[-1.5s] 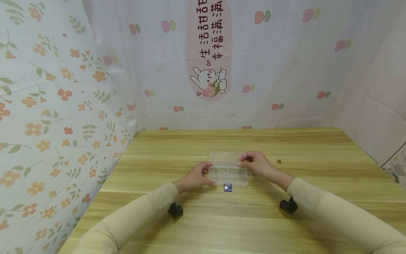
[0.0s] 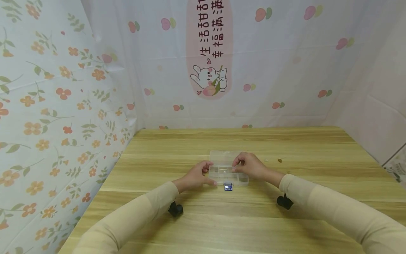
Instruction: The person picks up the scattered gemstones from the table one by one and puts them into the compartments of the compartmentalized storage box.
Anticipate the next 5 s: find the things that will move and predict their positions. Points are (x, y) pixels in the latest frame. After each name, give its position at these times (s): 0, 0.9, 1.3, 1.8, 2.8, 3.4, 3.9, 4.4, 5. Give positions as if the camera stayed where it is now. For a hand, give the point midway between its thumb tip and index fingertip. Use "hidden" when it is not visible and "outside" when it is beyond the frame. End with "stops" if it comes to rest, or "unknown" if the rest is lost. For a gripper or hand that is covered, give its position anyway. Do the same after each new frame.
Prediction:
right hand: (236, 169) (238, 168) (245, 162) (257, 157) (282, 154) (285, 157) (283, 160) stops

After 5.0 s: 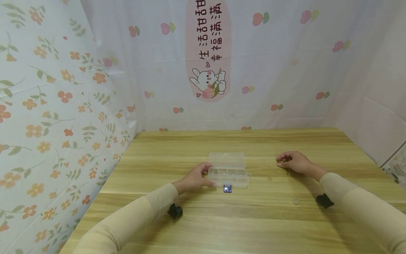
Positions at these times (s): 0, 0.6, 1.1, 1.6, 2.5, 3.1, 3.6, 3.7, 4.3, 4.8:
dark brown gemstone: (278, 162) (279, 162) (278, 160) (274, 157) (261, 158) (252, 161) (247, 164) (246, 165) (242, 168) (241, 170)
right hand: (279, 163) (279, 163) (279, 161) (275, 157) (263, 159) (254, 163) (249, 167) (248, 167) (244, 171) (243, 172)

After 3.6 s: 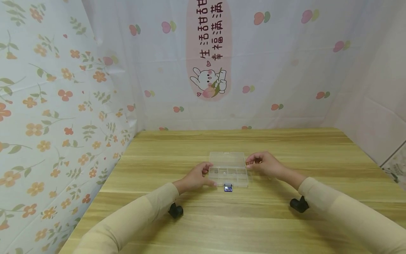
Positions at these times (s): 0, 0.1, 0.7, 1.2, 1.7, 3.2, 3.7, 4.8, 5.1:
dark brown gemstone: (247, 164) (246, 164) (243, 168) (242, 170) (242, 170) stops
right hand: (249, 166) (248, 167) (245, 170) (244, 171) (244, 171) (251, 164) (262, 159) (285, 163) (288, 167)

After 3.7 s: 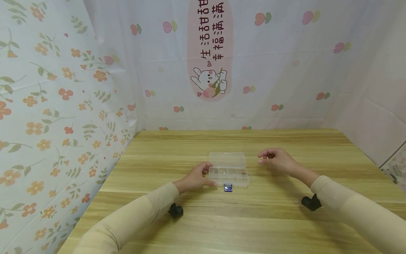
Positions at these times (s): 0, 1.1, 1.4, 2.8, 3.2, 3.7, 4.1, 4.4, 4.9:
pinkish amber gemstone: hidden hidden (287, 174) (287, 173) (287, 174) (287, 173) (286, 173) (286, 171) (282, 165)
right hand: (262, 160) (285, 164) (288, 167) (289, 175) (289, 175) (289, 175) (289, 173) (289, 171) (285, 167)

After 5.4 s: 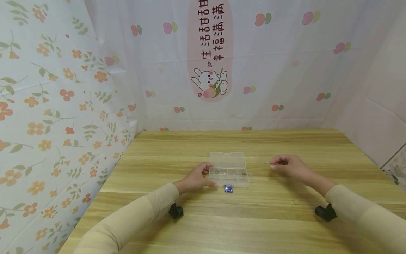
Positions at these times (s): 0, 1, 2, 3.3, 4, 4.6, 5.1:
pinkish amber gemstone: (271, 164) (244, 163) (219, 170) (213, 176) (213, 176) hidden hidden
right hand: (274, 166) (246, 165) (221, 172) (214, 178) (215, 179) (218, 176) (232, 171)

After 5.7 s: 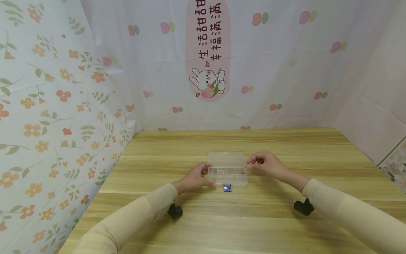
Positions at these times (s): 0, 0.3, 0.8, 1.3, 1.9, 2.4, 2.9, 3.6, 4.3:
yellow translucent gemstone: hidden (268, 178) (268, 178) (268, 178) (268, 178) (268, 177) (268, 177) (266, 173) (258, 168)
right hand: (251, 166) (261, 167) (270, 172) (271, 176) (270, 178) (270, 179) (270, 179) (269, 175) (260, 169)

